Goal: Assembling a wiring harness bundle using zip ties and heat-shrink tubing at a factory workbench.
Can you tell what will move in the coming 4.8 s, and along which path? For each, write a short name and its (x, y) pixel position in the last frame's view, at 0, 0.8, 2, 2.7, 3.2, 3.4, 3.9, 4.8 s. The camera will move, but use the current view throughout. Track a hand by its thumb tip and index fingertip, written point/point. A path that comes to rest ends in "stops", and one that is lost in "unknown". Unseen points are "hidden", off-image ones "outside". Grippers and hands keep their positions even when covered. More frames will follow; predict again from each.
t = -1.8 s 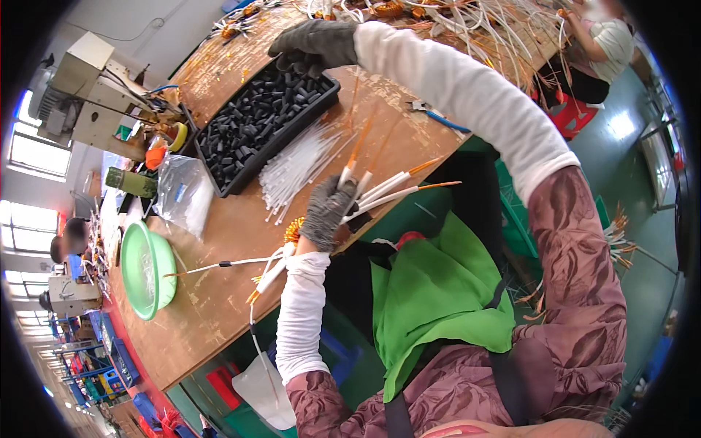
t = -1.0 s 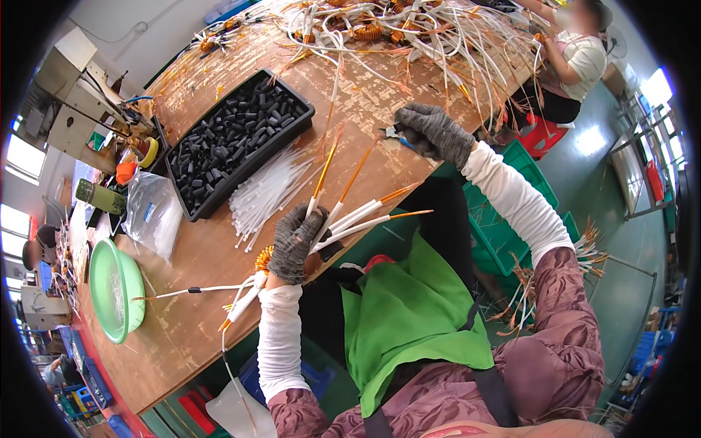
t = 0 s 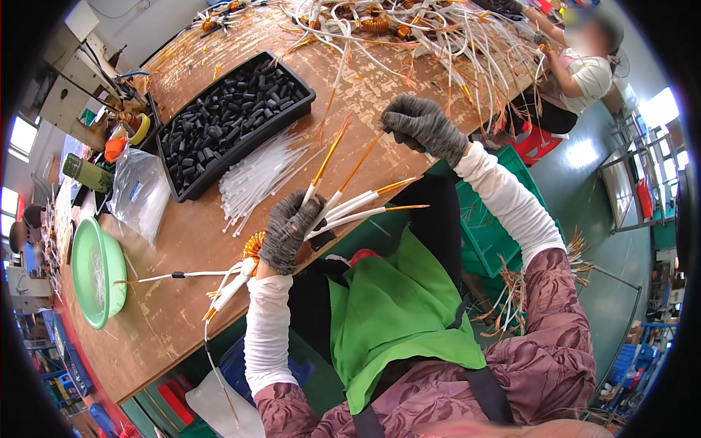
wire harness with copper coil: (255, 246) (256, 248) (255, 249) (255, 247) (262, 253) (268, 234) (263, 263) (268, 242)
black tubing sleeve: (387, 129) (345, 192) (320, 225) hidden hidden hidden hidden hidden
black tubing sleeve: hidden hidden (367, 118) (353, 107) hidden hidden hidden hidden
left hand: (320, 201)/(324, 205) (320, 199)/(327, 203) (306, 194)/(313, 191) (308, 195)/(315, 190) (315, 196)/(323, 191) (322, 191)/(331, 186) (300, 206)/(306, 209) (311, 182)/(320, 177)
right hand: (390, 116)/(391, 124) (354, 177)/(347, 181) (383, 112)/(371, 116) (364, 91)/(359, 109) (358, 118)/(355, 124) (350, 140)/(348, 146) (317, 192)/(314, 191) (325, 185)/(322, 182)

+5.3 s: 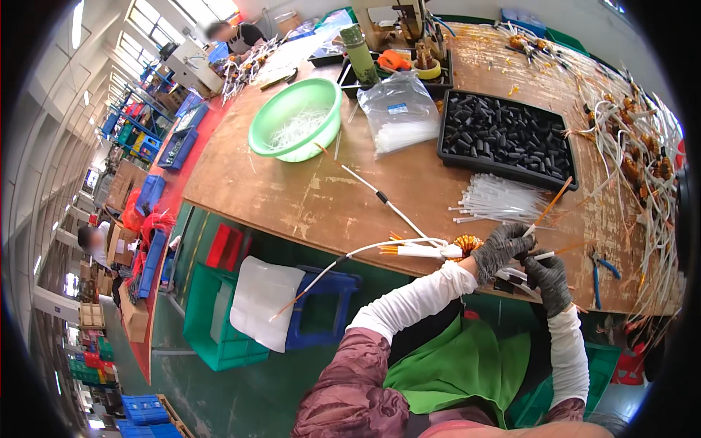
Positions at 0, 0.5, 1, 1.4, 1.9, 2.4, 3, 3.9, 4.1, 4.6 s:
wire harness with copper coil: (468, 245) (466, 246) (466, 246) (468, 245) (467, 248) (463, 250) (471, 244) (484, 246) stops
black tubing sleeve: hidden hidden hidden hidden hidden hidden (609, 213) (599, 209) stops
left hand: (534, 239)/(536, 239) (535, 241)/(537, 241) (535, 241)/(537, 240) (537, 243)/(539, 243) (538, 247)/(539, 250) (534, 251)/(537, 254) (528, 248)/(528, 252) (572, 231)/(581, 216) stops
right hand: (531, 259)/(528, 264) (530, 260)/(528, 267) (530, 258)/(528, 266) (534, 259)/(532, 270) (585, 263)/(582, 250) (619, 244)/(614, 232) (622, 219)/(614, 208) (611, 207)/(599, 215) (608, 207)/(596, 217) (605, 206)/(591, 217)

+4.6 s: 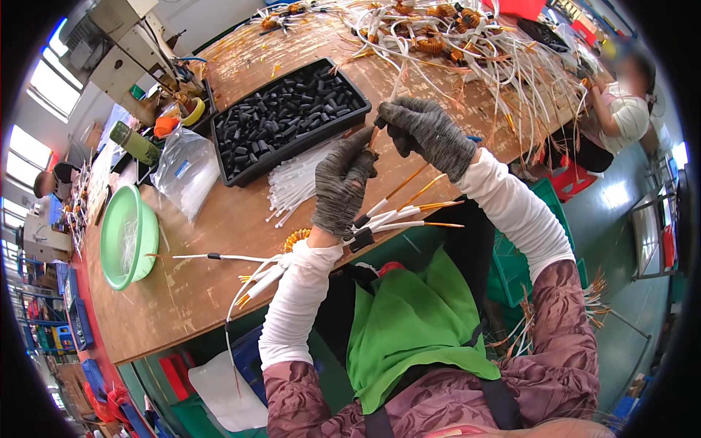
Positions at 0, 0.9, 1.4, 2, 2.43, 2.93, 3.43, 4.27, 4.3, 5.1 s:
wire harness with copper coil: (298, 241) (300, 246) (295, 248) (292, 247) (306, 249) (302, 250) (320, 238) stops
black tubing sleeve: (363, 234) hidden hidden (356, 236) (362, 234) (359, 238) (380, 221) hidden hidden (374, 207)
black tubing sleeve: (360, 221) hidden hidden (359, 224) (359, 225) (360, 226) (378, 200) (373, 206) (373, 205) (369, 199)
black tubing sleeve: (381, 122) hidden hidden hidden hidden (347, 220) (365, 195) (365, 194) (366, 194) (347, 184)
left hand: (369, 156)/(371, 133) (364, 199)/(360, 178) (353, 209)/(352, 202) (349, 221)/(347, 207) (313, 263)/(291, 230) (313, 267)/(291, 231) (337, 265)/(319, 218) (332, 260)/(319, 216) (334, 251)/(321, 212) (344, 196)/(343, 185)
right hand: (385, 108)/(383, 128) (372, 157)/(369, 150) (354, 180)/(358, 183) (350, 207)/(348, 200) (346, 217)/(349, 214) (384, 241)/(381, 245) (398, 213)/(388, 216) (378, 204)/(371, 208) (378, 204)/(371, 207) (393, 207)/(386, 206)

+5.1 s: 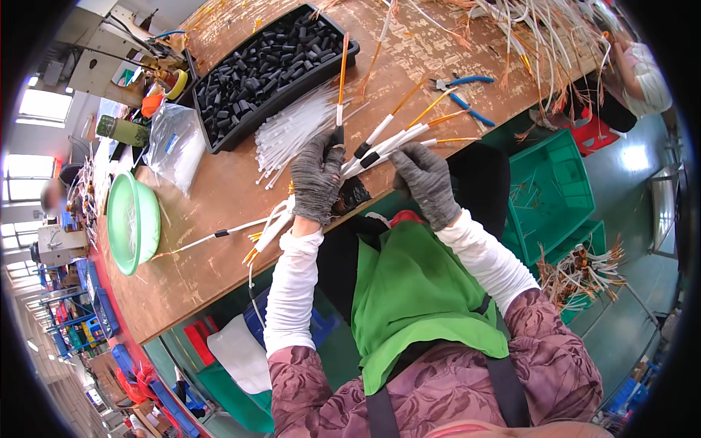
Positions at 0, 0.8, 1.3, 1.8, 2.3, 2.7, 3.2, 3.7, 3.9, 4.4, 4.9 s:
black tubing sleeve: (370, 159) (377, 175) stops
black tubing sleeve: (338, 135) (359, 148) stops
white zip tie: hidden hidden hidden hidden hidden hidden (273, 193) (378, 130) (359, 150) (356, 181) (353, 187)
white zip tie: hidden hidden hidden hidden hidden hidden hidden hidden (368, 153) (359, 183) (361, 173)
white zip tie: hidden hidden hidden hidden hidden hidden hidden hidden (368, 153) (359, 183) (361, 173)
left hand: (338, 147)/(336, 135) (340, 216)/(338, 203) (374, 266)/(370, 258) (256, 194)/(249, 179) (265, 184)/(256, 181) (234, 213)/(228, 201) (277, 243)/(275, 228) (339, 217)/(336, 217) (341, 193)/(338, 185) (365, 200)/(363, 197) (361, 205)/(362, 196)
right hand: (392, 158)/(386, 156) (390, 186)/(382, 183) (390, 210)/(386, 214) (390, 229)/(386, 233) (379, 226)/(376, 228) (370, 232)/(369, 236) (308, 241)/(304, 217) (382, 182)/(368, 179) (386, 188)/(369, 190) (377, 212)/(369, 208) (375, 211)/(360, 207)

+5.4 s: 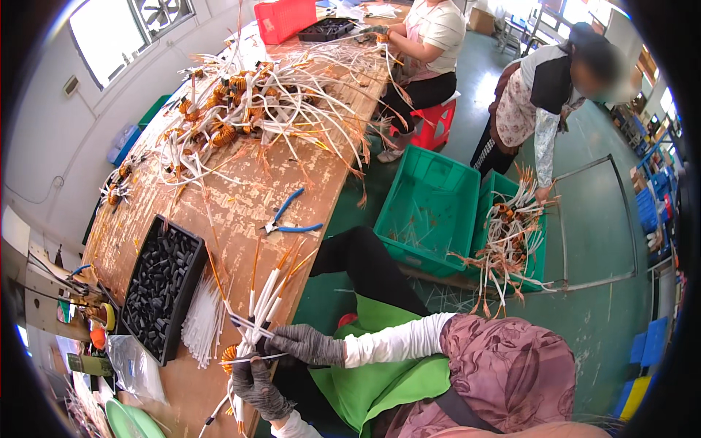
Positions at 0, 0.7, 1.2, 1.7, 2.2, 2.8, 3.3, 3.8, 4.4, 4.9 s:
white zip tie: (254, 358) (240, 373) (242, 384) (222, 375) (226, 348) (220, 368) (232, 342) (271, 352) (271, 341) (277, 346)
white zip tie: (253, 326) (267, 358) (272, 362) (271, 344) (270, 327) (269, 307) (263, 314) (268, 312) stops
white zip tie: (253, 326) (267, 358) (272, 362) (271, 344) (270, 327) (269, 307) (263, 314) (268, 312) (269, 314) (269, 347)
left hand: (258, 361)/(253, 354) (242, 373)/(242, 367) (239, 384)/(243, 381) (238, 372)/(229, 368) (243, 346)/(235, 340) (233, 360)/(230, 353) (244, 341)/(242, 334) (271, 361)/(269, 349) (261, 344)/(255, 337) (277, 354)/(274, 346)
right hand: (275, 346)/(266, 345) (281, 373)/(289, 380) (286, 373)/(283, 370) (282, 329)/(271, 319) (286, 308)/(281, 302) (273, 328)/(269, 324) (275, 336)/(273, 337) (278, 336)/(276, 341) (281, 337)/(279, 343) (285, 354)/(277, 348)

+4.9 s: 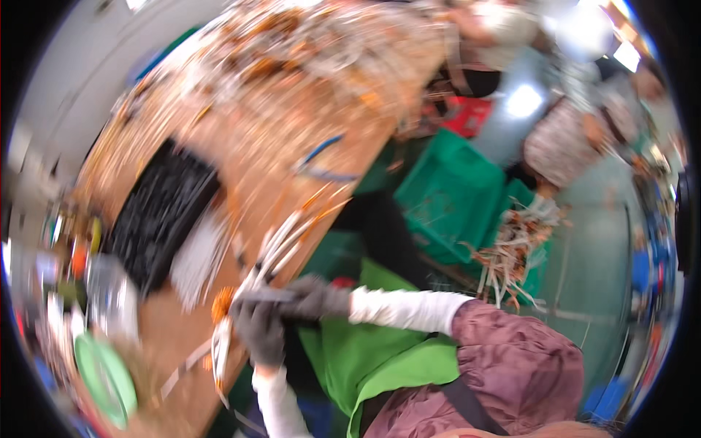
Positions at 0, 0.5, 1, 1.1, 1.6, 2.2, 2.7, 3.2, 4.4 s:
white zip tie: (277, 296) (282, 303) (287, 309) (284, 309) (294, 325) (293, 323) (292, 322) (282, 309) (295, 331)
white zip tie: (279, 254) (281, 249) (283, 245) (279, 243) (274, 277) (272, 284) (248, 272) (235, 264) (283, 295)
white zip tie: (268, 296) (277, 323) (283, 245) (279, 243) (275, 276) (285, 269) (296, 241) stops
left hand: (277, 305)/(277, 296) (268, 284)/(264, 276) (247, 306)/(234, 292) (246, 305)/(236, 292) (281, 289)/(274, 280) (290, 289)/(284, 287) (258, 271)/(255, 267) (246, 264)/(242, 262) (285, 303)/(284, 289)
right hand: (285, 307)/(277, 298) (294, 343)/(296, 339) (287, 273)/(281, 270) (281, 271)/(277, 267) (303, 288)/(297, 295) (302, 289)/(294, 288) (299, 265)/(290, 253) (296, 267)/(280, 248) (294, 272)/(288, 277)

